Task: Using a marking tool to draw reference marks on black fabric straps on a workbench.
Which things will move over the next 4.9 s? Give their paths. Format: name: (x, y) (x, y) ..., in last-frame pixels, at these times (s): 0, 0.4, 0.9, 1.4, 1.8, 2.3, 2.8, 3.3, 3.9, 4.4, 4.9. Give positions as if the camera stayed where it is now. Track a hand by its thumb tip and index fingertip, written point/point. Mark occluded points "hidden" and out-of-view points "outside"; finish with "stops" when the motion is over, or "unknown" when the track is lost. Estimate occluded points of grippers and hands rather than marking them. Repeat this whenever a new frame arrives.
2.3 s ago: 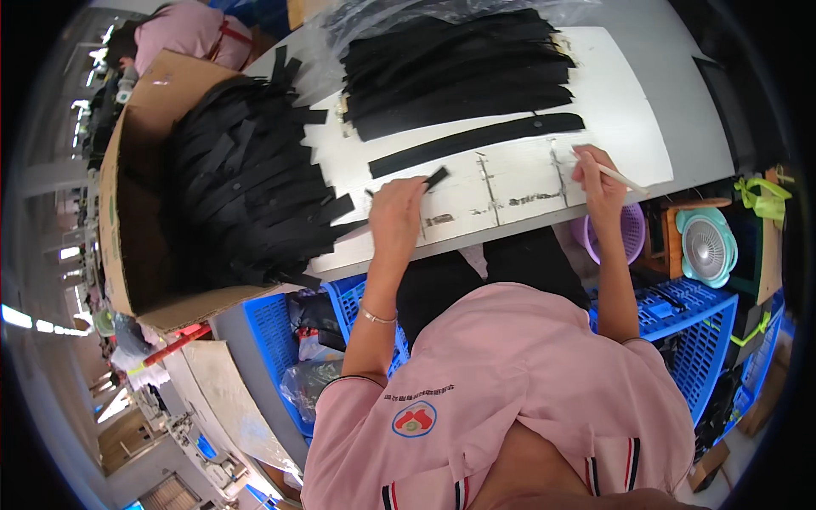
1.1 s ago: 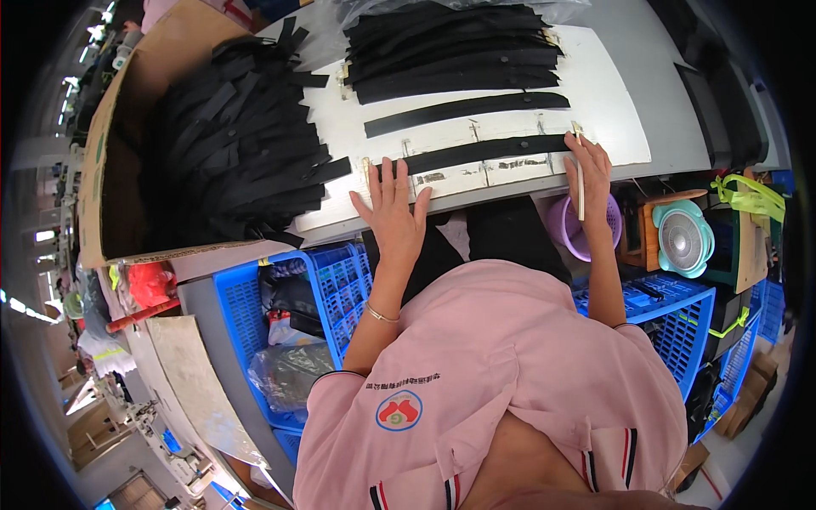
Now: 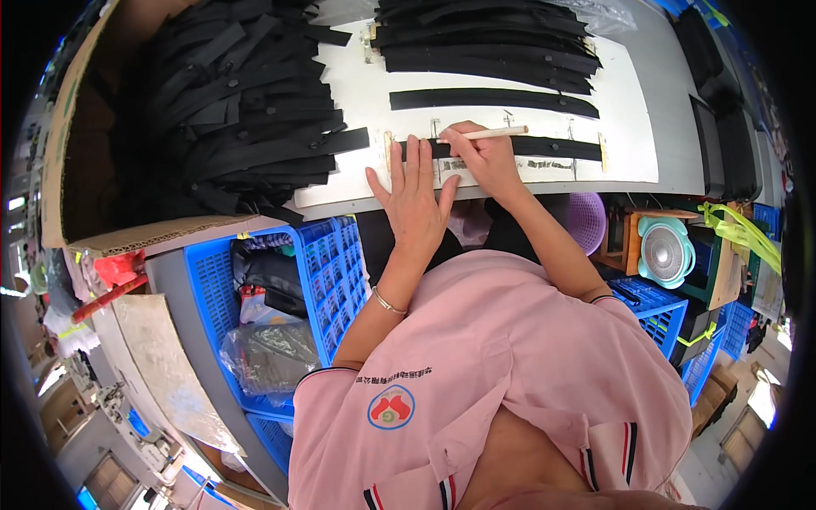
white marking pencil: (485, 134) (478, 138) (554, 139) (544, 135) (544, 134) (562, 135) (595, 130) (589, 129) (603, 141) (612, 147) (610, 148)
black fabric strap: (520, 145) (518, 145) (497, 148) (502, 146) (504, 143) (509, 143) (477, 145) (487, 142) (494, 145) (489, 103) (492, 103)
left hand: (453, 179)/(423, 144) (454, 181)/(424, 145) (449, 181)/(418, 146) (491, 170)/(481, 139) (498, 151)/(497, 144) (496, 150)/(494, 144) (540, 151)/(540, 144) (547, 147)/(547, 139) (538, 165)/(536, 140) (456, 135)/(474, 104) (386, 135)/(386, 124)
right hand: (447, 136)/(443, 139) (445, 147)/(443, 152) (522, 128)/(514, 132) (516, 128)/(513, 133) (515, 133)/(510, 139) (531, 135)/(522, 143) (573, 124)/(563, 131) (570, 127)/(559, 134) (580, 134)/(570, 143) (588, 134)/(576, 140) (584, 132)/(574, 135)

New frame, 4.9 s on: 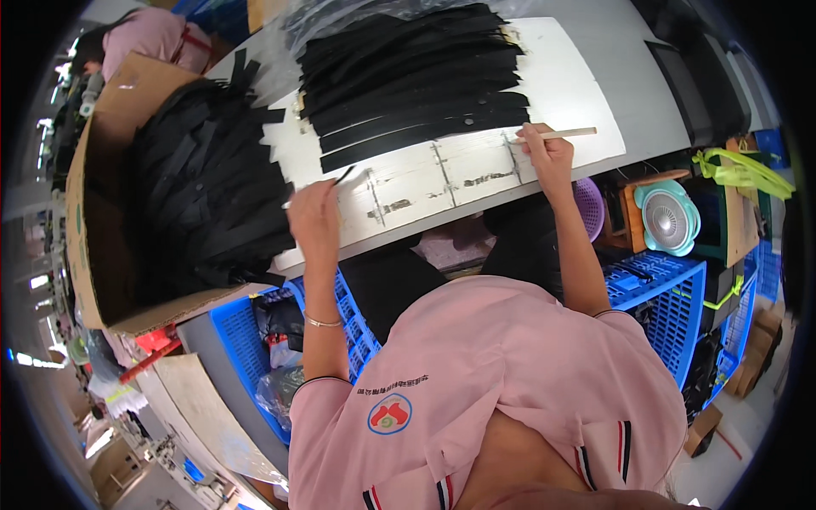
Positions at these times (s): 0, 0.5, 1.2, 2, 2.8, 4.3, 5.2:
white marking pencil: (558, 134) (517, 195) (555, 189) (421, 168) (413, 175) (473, 151) (541, 131)
black fabric strap: (286, 207) (407, 183) (440, 173) (451, 170) (450, 169) (438, 168) (431, 176)
left hand: (334, 192)/(333, 183) (479, 169)/(476, 145) (395, 223)/(367, 199) (401, 219)/(373, 196) (400, 218)/(373, 197) (439, 182)/(435, 174) (501, 161)/(496, 151)
right hand: (525, 128)/(517, 134) (504, 180)/(504, 154) (544, 168)/(543, 147) (387, 180)/(384, 179) (386, 192)/(388, 191) (445, 163)/(449, 168) (511, 129)/(506, 138)

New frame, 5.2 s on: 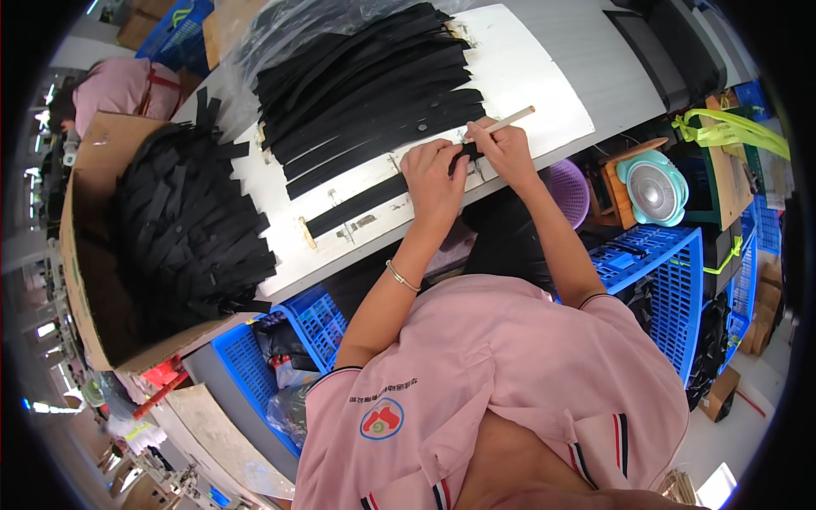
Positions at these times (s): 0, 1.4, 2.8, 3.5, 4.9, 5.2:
white marking pencil: (502, 122) (536, 124) (523, 116) (214, 216) (253, 225) (330, 235)
black fabric strap: (396, 186) (379, 166) hidden hidden hidden hidden
neat stack of black straps: (365, 79) (364, 87) (338, 67) stops
loose heap of black straps: (191, 223) (191, 223) (184, 228) (183, 234) (204, 236) (205, 229)
left hand: (465, 160)/(458, 151) (440, 140)/(411, 101) (187, 271)/(177, 299) (213, 273)/(192, 291) (252, 276)/(220, 291) (290, 261)/(258, 256)
right hand: (471, 125)/(468, 135) (500, 121)/(492, 136) (491, 113)/(483, 122) (199, 236)/(189, 223) (249, 251)/(218, 222) (317, 239)/(305, 225)

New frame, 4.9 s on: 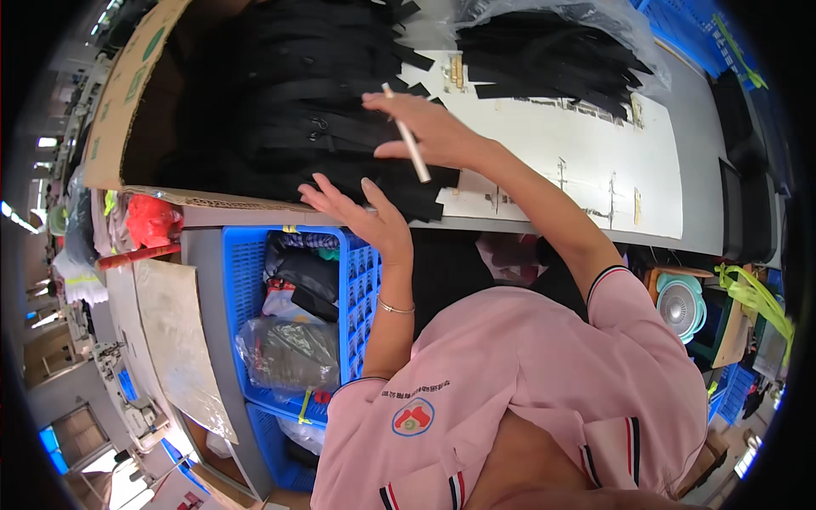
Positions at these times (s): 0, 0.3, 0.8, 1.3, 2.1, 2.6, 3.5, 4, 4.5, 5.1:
white marking pencil: (407, 133) (470, 193) (547, 198) (617, 213) (614, 239) (612, 220) (537, 180) (532, 183) (604, 187) (590, 188)
black fabric strap: hidden (424, 177) (452, 172) (537, 182) (544, 190) (546, 189) (566, 191) (562, 191) (547, 188) (550, 189)
left hand: (367, 181)/(319, 174) (423, 191)/(398, 165) (444, 189)/(441, 162) (526, 190)/(535, 170) (499, 213)/(488, 184) (498, 213)/(484, 181) (502, 213)/(488, 182) (502, 213)/(487, 181) (496, 212)/(484, 181) (529, 206)/(525, 181)
right hand: (382, 154)/(369, 104) (453, 188)/(453, 168) (534, 182)/(535, 170) (613, 197)/(620, 189) (614, 221)/(621, 211) (596, 192)/(589, 176) (506, 174)/(503, 174) (503, 182)/(501, 186) (576, 175)/(570, 179) (565, 176)/(563, 179)

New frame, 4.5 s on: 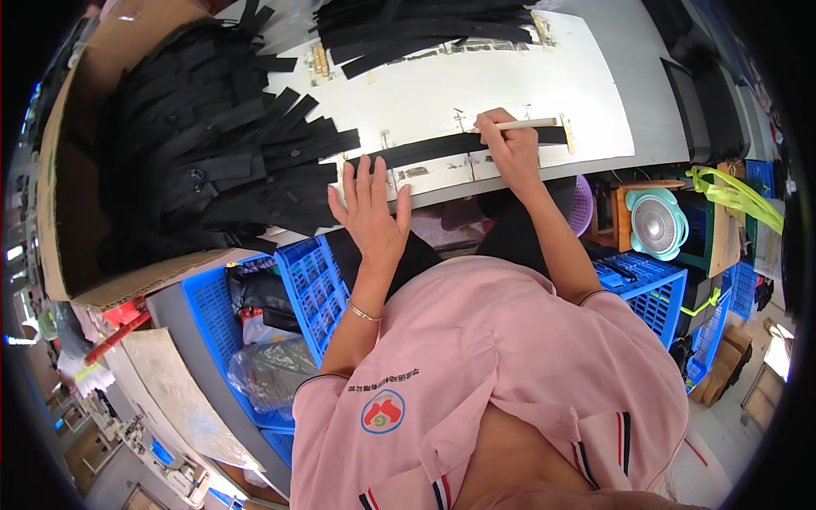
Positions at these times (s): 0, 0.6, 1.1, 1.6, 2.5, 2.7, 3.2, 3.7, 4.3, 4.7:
white marking pencil: (518, 124) (504, 128) (503, 131) (565, 155) (557, 175) (571, 143) (557, 124) (557, 125) (595, 130) (591, 126)
black fabric strap: (456, 143) (459, 144) (459, 142) (462, 142) (448, 146) (446, 147) (446, 148) (446, 146) (451, 104) (455, 77)
left hand: (405, 188)/(380, 162) (435, 171)/(421, 148) (458, 153)/(456, 145) (455, 153)/(453, 146) (513, 141)/(513, 133) (514, 141)/(514, 135) (516, 141)/(515, 134) (516, 140)/(517, 133) (505, 127)/(499, 94) (375, 138)/(384, 102)
right hand: (480, 120)/(476, 126) (470, 126)/(471, 129) (471, 134)/(471, 141) (525, 136)/(523, 133) (540, 145)/(547, 129) (546, 127)/(544, 125) (530, 118)/(526, 123) (531, 125)/(528, 132) (568, 118)/(555, 123) (562, 114)/(549, 121)

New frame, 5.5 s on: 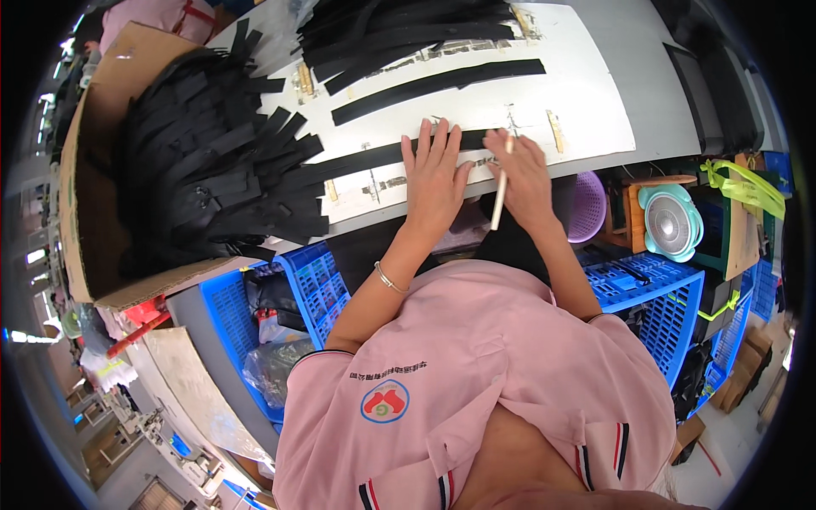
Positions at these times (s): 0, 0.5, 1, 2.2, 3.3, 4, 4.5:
white marking pencil: (502, 182) (559, 170) (541, 160) (417, 147) (487, 122) (476, 125) (564, 115)
black fabric strap: (396, 152) (444, 145) (438, 147) (459, 144) (441, 149) stops
left hand: (468, 164)/(457, 132) (399, 195)/(363, 166) (401, 198)/(367, 170) (406, 197)/(367, 169) (423, 189)/(391, 155) (445, 181)/(433, 154) (454, 174)/(445, 151)
right hand: (491, 165)/(490, 139) (548, 151)/(548, 125) (513, 137)/(509, 115) (386, 163)/(384, 166) (451, 125)/(450, 129) (448, 138)/(450, 144) (529, 110)/(519, 121)

